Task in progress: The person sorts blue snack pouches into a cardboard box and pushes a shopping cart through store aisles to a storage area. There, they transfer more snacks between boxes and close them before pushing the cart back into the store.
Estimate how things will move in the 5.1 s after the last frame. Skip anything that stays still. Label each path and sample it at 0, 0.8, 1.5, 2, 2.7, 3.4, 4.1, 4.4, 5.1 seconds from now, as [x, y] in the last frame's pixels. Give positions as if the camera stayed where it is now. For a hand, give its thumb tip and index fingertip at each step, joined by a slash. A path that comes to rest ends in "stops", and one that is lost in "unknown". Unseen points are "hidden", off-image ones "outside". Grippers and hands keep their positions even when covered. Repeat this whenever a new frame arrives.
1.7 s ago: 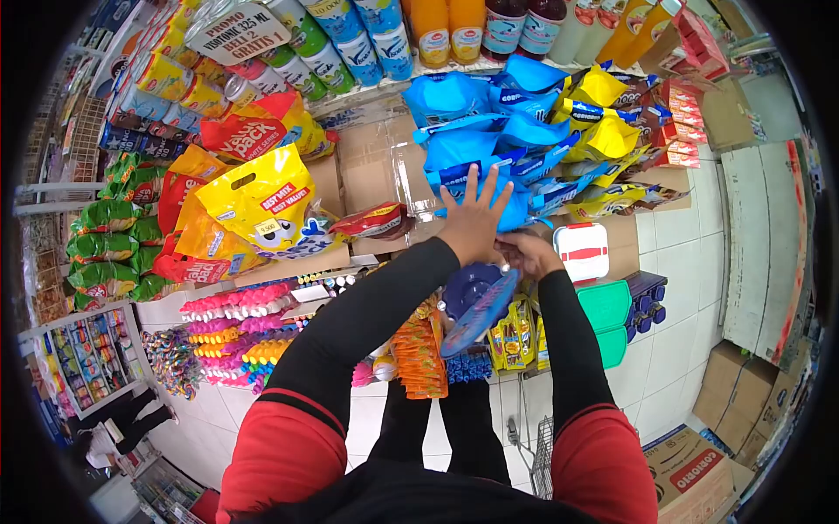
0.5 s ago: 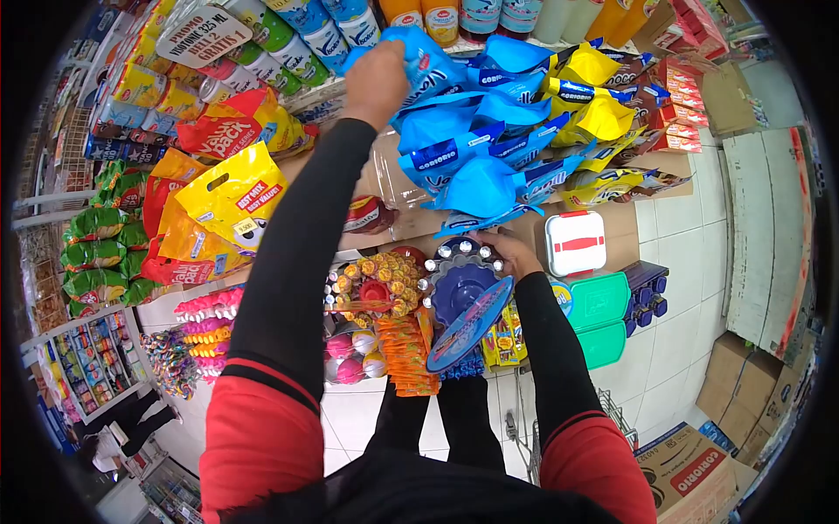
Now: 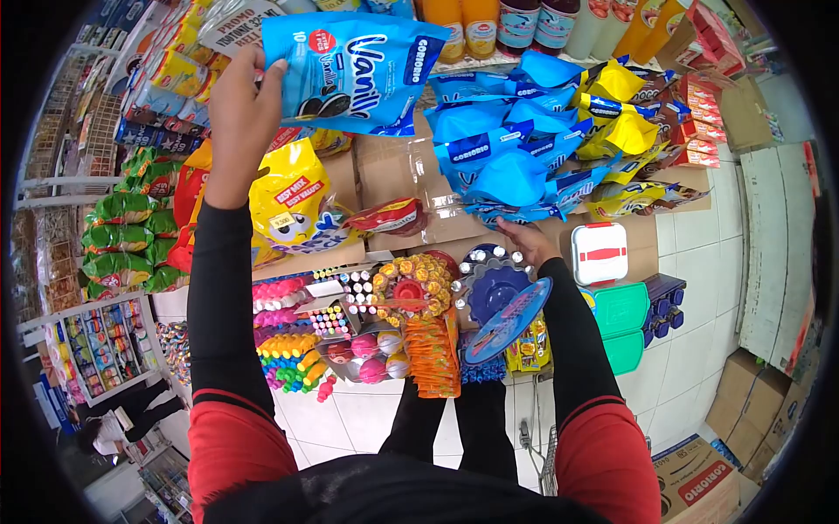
blue vanilla snack pouch: [351, 75] [442, 117] [415, 208] [418, 221] [384, 190] [416, 232] [421, 229] [441, 225] [441, 225]
red-brown chocolate snack pouch: [387, 217] [387, 217] [389, 233] [388, 229] [364, 226] [383, 229] [380, 227] [381, 229] [376, 232]
left hand: [279, 60]/[267, 70] [300, 163]/[302, 145] [352, 243]/[353, 244] [354, 235]/[357, 230] [329, 230]/[333, 225] [350, 230]/[355, 225] [349, 235]/[364, 221] [352, 238]/[362, 216] [347, 490]/[350, 470]
right hand: [496, 221]/[497, 220] [494, 157]/[525, 112] [430, 203]/[424, 193] [429, 210]/[420, 208] [422, 144]/[388, 153] [420, 212]/[413, 219] [438, 219]/[431, 214] [441, 210]/[431, 196] unknown

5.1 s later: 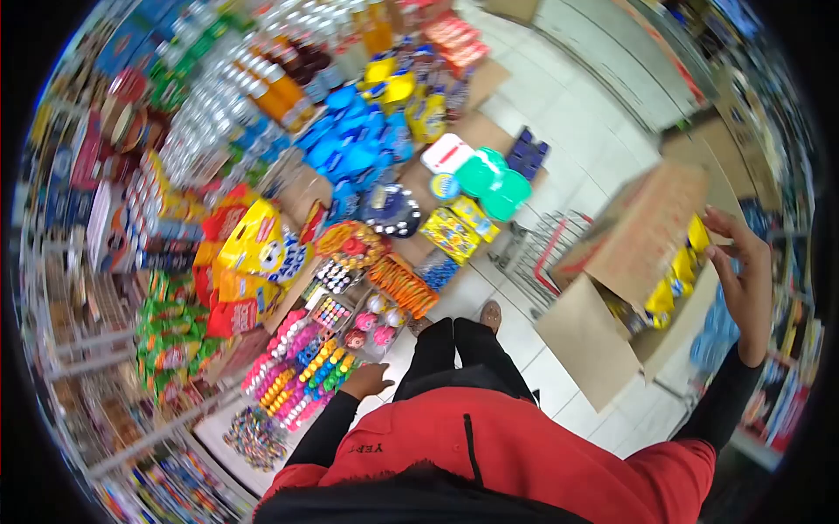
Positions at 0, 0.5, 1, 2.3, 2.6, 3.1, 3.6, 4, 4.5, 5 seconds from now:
blue vanilla snack pouch: hidden [679, 235] [671, 216] [355, 280] [293, 270] [276, 178] [311, 196] [317, 195] stops
open Goriorio cardboard box: [642, 275] [642, 275] [628, 247] [653, 259] [648, 269] [653, 265] [647, 267] [647, 267] [637, 265] [632, 268]
left hand: [391, 382]/[385, 367] [609, 383]/[618, 368] [637, 304]/[647, 276] [298, 270]/[308, 258] [253, 263]/[259, 254] [253, 180]/[252, 176] [306, 211]/[299, 208] [312, 197]/[311, 193] [320, 185]/[310, 181] [406, 239]/[402, 211]
right hand: [712, 246]/[713, 214] [684, 262]/[686, 254] [679, 229]/[679, 223] [606, 333]/[611, 317] [598, 359]/[604, 350] [604, 361]/[621, 344] [594, 363]/[604, 352] [595, 364]/[608, 352] [594, 365]/[605, 351] [604, 373]/[607, 356]

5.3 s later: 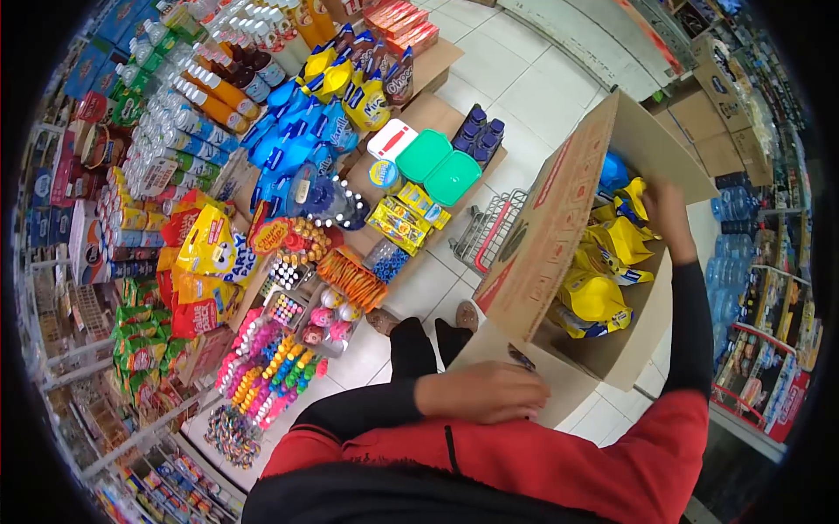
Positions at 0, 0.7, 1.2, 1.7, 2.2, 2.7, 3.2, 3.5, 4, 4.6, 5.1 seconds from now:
blue vanilla snack pouch: [611, 174] [607, 225] [539, 508] [256, 307] [165, 251] [209, 194] [245, 191] stops
blue vanilla snack pouch: hidden [635, 186] [394, 347] [253, 336] [210, 292] [238, 329] [224, 296] [196, 260] [177, 184] [232, 184] [233, 172]
left hand: [528, 413]/[539, 401] [516, 417]/[527, 401] [261, 357]/[320, 241] [245, 339]/[264, 301] [206, 307]/[198, 290] [234, 336]/[226, 331] [217, 304]/[215, 305] [188, 271]/[189, 269] [186, 273]/[187, 270] [290, 366]/[288, 366] [305, 372]/[306, 372]
right hand: [640, 194]/[642, 184] [667, 209]/[665, 200] [407, 301]/[422, 216] [235, 274]/[231, 272] [162, 247]/[160, 255] [205, 173]/[202, 178] [242, 174]/[236, 175] [208, 201]/[213, 203] [188, 195]/[193, 175] [229, 170]/[227, 171] [196, 183]/[180, 188]

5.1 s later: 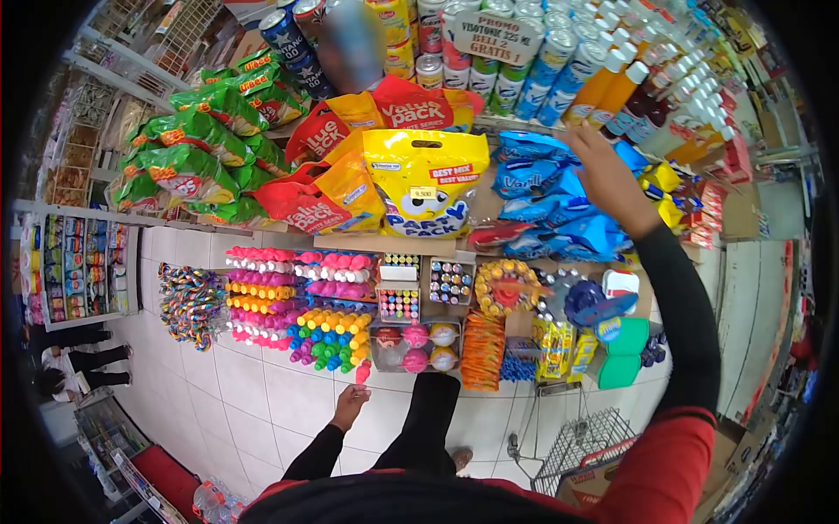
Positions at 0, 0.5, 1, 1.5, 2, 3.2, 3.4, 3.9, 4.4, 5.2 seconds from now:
open Goriorio cardboard box: [596, 487] [596, 487] [596, 487] [618, 520] outside outside outside [159, 437] [115, 363] [99, 225]
metal shopping cart with red trim: [585, 448] [585, 448] [585, 448] outside outside outside [333, 522] [247, 457] [185, 399] [136, 284]
left hand: [368, 394]/[366, 390] [373, 494]/[367, 491] [378, 515]/[372, 509] outside outside outside outside outside [118, 459]/[116, 456] [61, 302]/[62, 301]

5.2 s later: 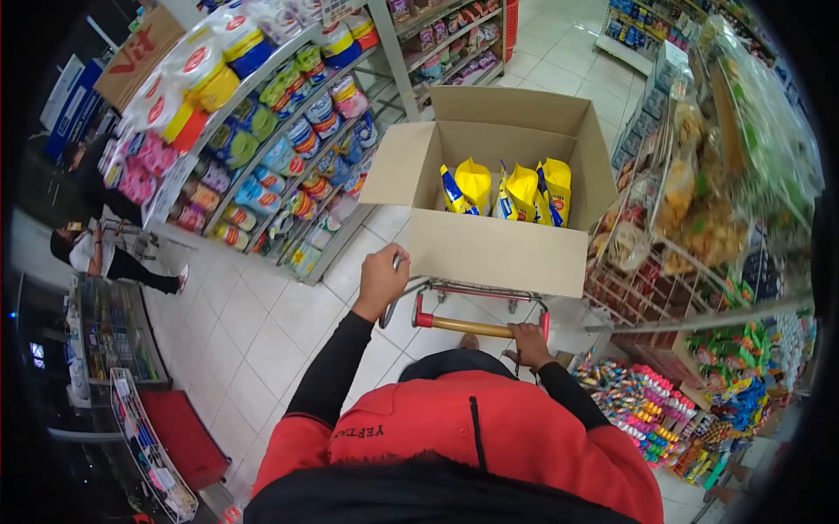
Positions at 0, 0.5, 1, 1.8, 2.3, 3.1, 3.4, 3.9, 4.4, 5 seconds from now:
open Goriorio cardboard box: [501, 186] [537, 76] [566, 26] outside outside outside outside outside outside outside
metal shopping cart with red trim: [482, 299] [517, 139] [551, 59] [545, 21] outside outside outside outside outside outside
left hand: [403, 261]/[403, 258] [479, 84]/[481, 87] [531, 17]/[528, 21] unknown
right hand: [505, 353]/[511, 327] [536, 201]/[538, 186] [562, 102]/[563, 97] [566, 33]/[567, 29] [562, 7]/[562, 5] outside outside outside outside outside

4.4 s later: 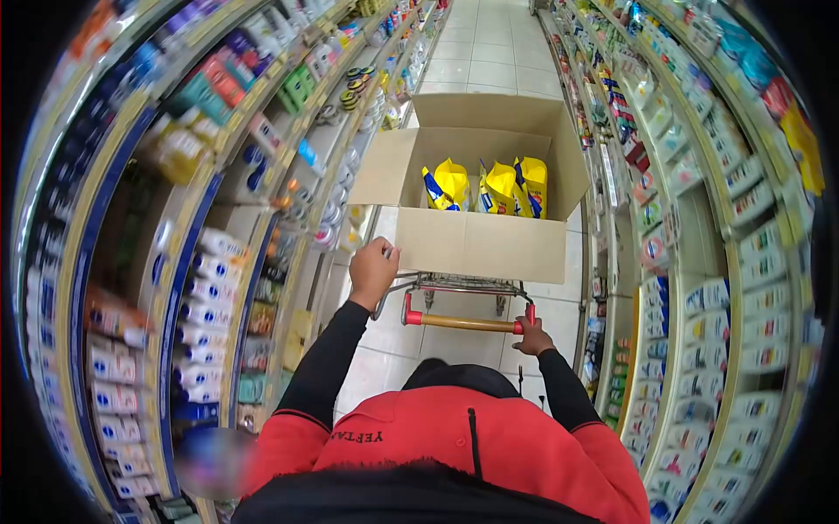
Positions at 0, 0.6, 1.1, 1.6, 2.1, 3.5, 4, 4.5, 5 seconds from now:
open Goriorio cardboard box: [478, 183] [500, 32] outside outside outside outside outside outside outside
metal shopping cart with red trim: [467, 295] [501, 75] [496, 15] outside outside outside outside outside outside
left hand: [398, 249]/[389, 251] [466, 39]/[463, 41] outside outside outside outside outside outside outside
right hand: [512, 348]/[519, 318] [536, 122]/[537, 110] [523, 43]/[523, 39] [516, 12]/[516, 9] outside outside outside outside outside

